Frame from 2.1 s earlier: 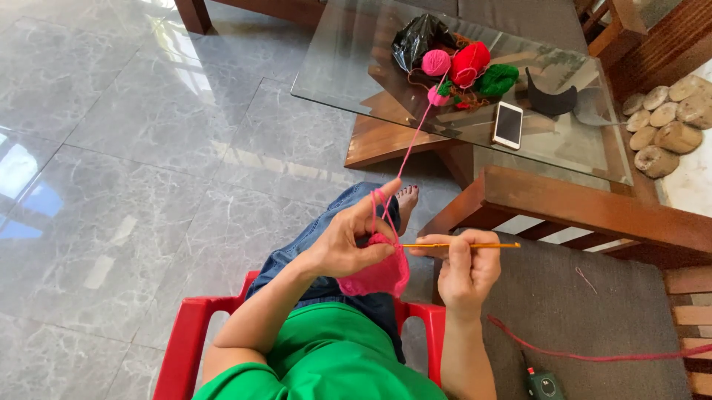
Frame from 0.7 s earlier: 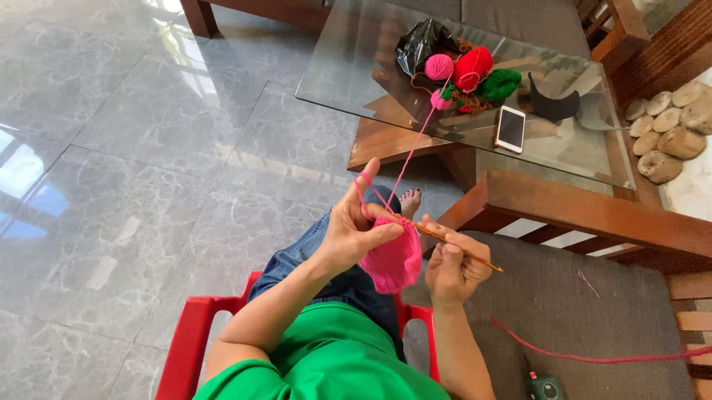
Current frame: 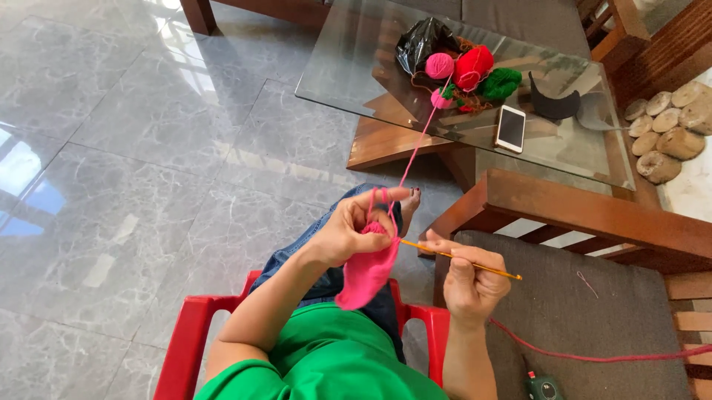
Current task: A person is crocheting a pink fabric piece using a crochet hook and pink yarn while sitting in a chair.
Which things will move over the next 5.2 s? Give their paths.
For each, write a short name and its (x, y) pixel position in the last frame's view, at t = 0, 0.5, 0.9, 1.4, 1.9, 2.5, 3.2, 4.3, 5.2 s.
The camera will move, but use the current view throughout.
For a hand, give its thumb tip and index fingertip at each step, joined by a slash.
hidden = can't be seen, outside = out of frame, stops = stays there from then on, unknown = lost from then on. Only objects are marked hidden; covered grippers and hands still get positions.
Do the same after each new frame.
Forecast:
orange crochet hook: (459, 259) (457, 237) (450, 243) (451, 254) (462, 237) (466, 248) (427, 251) (431, 235) (478, 256)
pink crocheted fabric piece: (367, 269) (377, 268) (417, 245) (408, 262) (413, 251) (390, 265) (390, 252) (402, 259) (457, 300)
left hand: (392, 245)/(405, 190) (402, 257)/(409, 199) (433, 244)/(408, 181) (418, 246)/(406, 187) (405, 261)/(414, 196) (402, 258)/(416, 202) (408, 236)/(397, 187) (411, 241)/(411, 201) (417, 243)/(403, 227)
right hand: (459, 259)/(457, 254) (463, 234)/(456, 234) (456, 238)/(452, 241) (459, 248)/(447, 253) (474, 234)/(464, 237) (474, 247)/(463, 250) (420, 249)/(423, 243) (434, 228)/(428, 232) (491, 244)/(481, 252)

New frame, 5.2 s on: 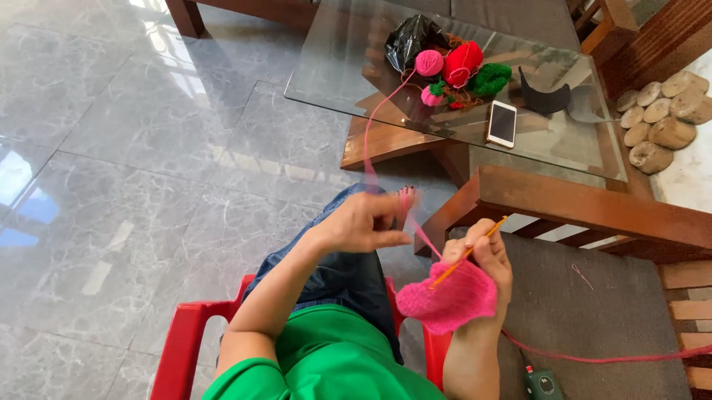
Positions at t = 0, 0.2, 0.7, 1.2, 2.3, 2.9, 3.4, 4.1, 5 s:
orange crochet hook: (468, 252) (467, 245) (444, 242) (445, 234) (466, 251) (453, 238) (446, 240) (432, 235) (464, 254)
pink crocheted fabric piece: (448, 297) (446, 290) (425, 284) (404, 264) (381, 267) (387, 264) (400, 263) (390, 263) (368, 272)
left hand: (408, 241)/(394, 226) (379, 222)/(377, 249) (401, 234)/(386, 231) (416, 237)/(408, 187) (399, 238)/(401, 227) (405, 236)/(398, 218) (412, 236)/(386, 166) (404, 237)/(371, 159) (395, 248)/(408, 194)
right hand: (481, 240)/(471, 248) (478, 231)/(472, 238) (452, 230)/(450, 239) (449, 229)/(446, 234) (477, 246)/(469, 249) (466, 237)/(457, 236) (454, 237)/(447, 240) (431, 235)/(426, 229) (471, 252)/(463, 250)

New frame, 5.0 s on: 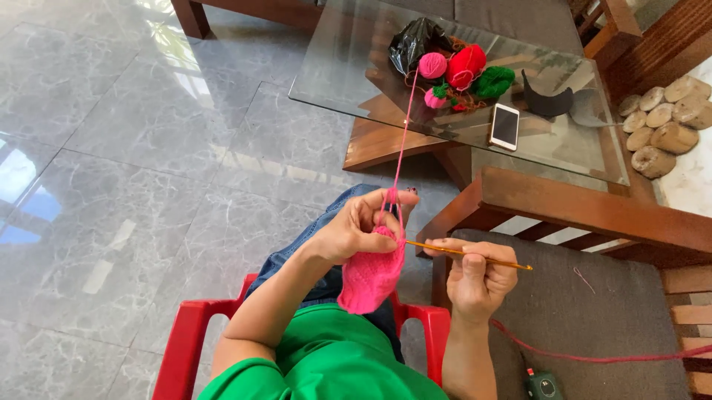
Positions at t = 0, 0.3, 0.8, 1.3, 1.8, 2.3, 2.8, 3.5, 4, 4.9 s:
orange crochet hook: (467, 256) (462, 258) (469, 269) (462, 258) (456, 254) (461, 268) (465, 264) (461, 272) (448, 248) (437, 234)
pink crocheted fabric piece: (372, 272) (398, 263) (383, 273) (416, 241) (414, 249) (399, 257) (407, 261) (375, 269) (414, 238) (397, 253)
left hand: (398, 249)/(412, 195) (411, 234)/(388, 161) (401, 244)/(408, 190) (413, 233)/(394, 165) (417, 238)/(384, 166) (406, 237)/(401, 179) (408, 233)/(402, 177) (394, 257)/(421, 217) (413, 228)/(379, 161) (399, 238)/(383, 198)
right hand: (475, 254)/(466, 252) (463, 255)/(460, 255) (470, 272)/(464, 268) (462, 254)/(457, 257) (454, 254)/(455, 257) (455, 267)/(458, 266) (465, 264)/(457, 268) (450, 272)/(454, 270) (441, 248)/(445, 248) (451, 231)/(442, 230)

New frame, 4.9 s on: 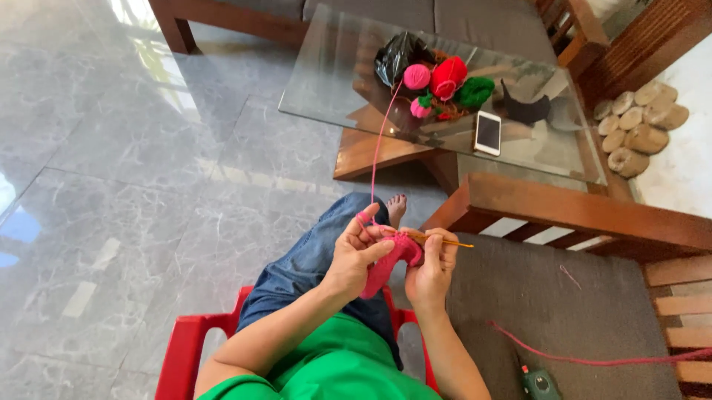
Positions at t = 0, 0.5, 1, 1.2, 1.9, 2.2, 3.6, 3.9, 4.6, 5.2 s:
orange crochet hook: (428, 239) (428, 243) (441, 251) (446, 258) (448, 243) (444, 245) (414, 225) (424, 242) (435, 235) (447, 244)
pink crocheted fabric piece: (390, 259) (391, 261) (382, 271) (372, 289) (359, 289) (352, 288) (382, 248) (385, 262) (386, 268) (382, 268)
left hand: (392, 244)/(375, 205) (397, 248)/(372, 199) (387, 257)/(382, 203) (382, 261)/(393, 213) (386, 277)/(410, 222) (383, 275)/(410, 226) (386, 232)/(360, 189) (397, 243)/(381, 199) (393, 257)/(391, 216) (389, 253)/(390, 220)
right hand: (441, 235)/(433, 234) (448, 241)/(437, 241) (454, 251)/(443, 249) (451, 260)/(440, 256) (455, 242)/(445, 243) (447, 243)/(441, 246) (405, 218)/(400, 220) (413, 230)/(412, 229) (449, 229)/(440, 230) (444, 239)/(437, 241)

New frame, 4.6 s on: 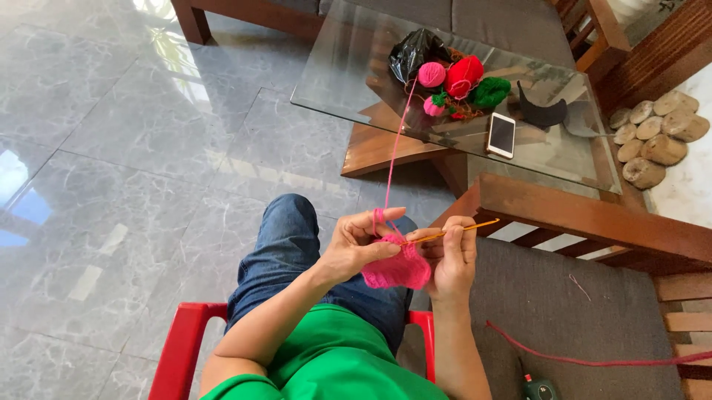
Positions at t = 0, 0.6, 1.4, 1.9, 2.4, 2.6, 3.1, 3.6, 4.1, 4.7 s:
orange crochet hook: (447, 233) (459, 242) (441, 260) (455, 239) (448, 238) (456, 259) (463, 244) (453, 250) (452, 253) (447, 245)
pink crocheted fabric piece: (396, 264) (392, 264) (393, 253) (389, 270) (419, 283) (434, 302) (435, 287) (425, 291) (406, 274) (409, 252)
left hand: (403, 254)/(403, 211) (400, 250)/(402, 216) (397, 241)/(387, 192) (402, 248)/(402, 220) (395, 237)/(394, 226) (402, 227)/(402, 217) (409, 271)/(419, 170) (396, 238)/(378, 241) (425, 245)/(413, 185) (414, 252)/(407, 192)
right hand: (461, 228)/(452, 229) (457, 237)/(450, 239) (426, 252)/(423, 245) (457, 235)/(452, 236) (444, 232)/(445, 237) (459, 251)/(454, 256) (468, 237)/(462, 242) (456, 241)/(451, 249) (449, 246)/(443, 247) (447, 243)/(444, 243)

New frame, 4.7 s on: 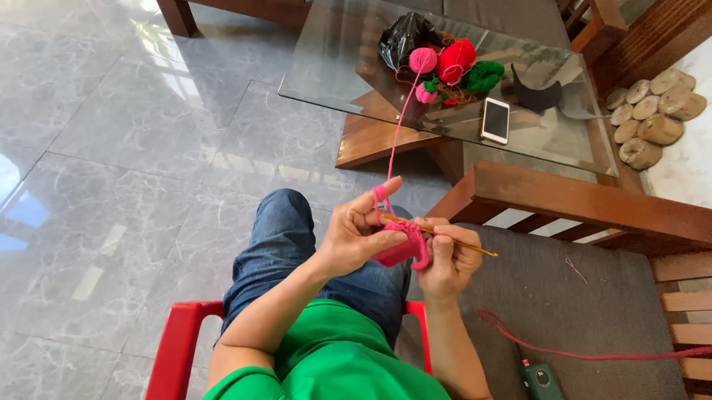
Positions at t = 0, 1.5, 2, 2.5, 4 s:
orange crochet hook: (439, 236) (451, 234) (423, 243) (452, 239) (457, 233)
pink crocheted fabric piece: (402, 244) (402, 250) (399, 244) (389, 259) (379, 273)
left hand: (407, 244)/(398, 183) (408, 231)/(387, 170) (407, 231)/(373, 169) (401, 231)/(367, 158) (400, 247)/(412, 205)
right hand: (440, 233)/(436, 233) (449, 229)/(446, 232) (409, 237)/(415, 240) (445, 233)/(446, 236) (459, 230)/(456, 231)

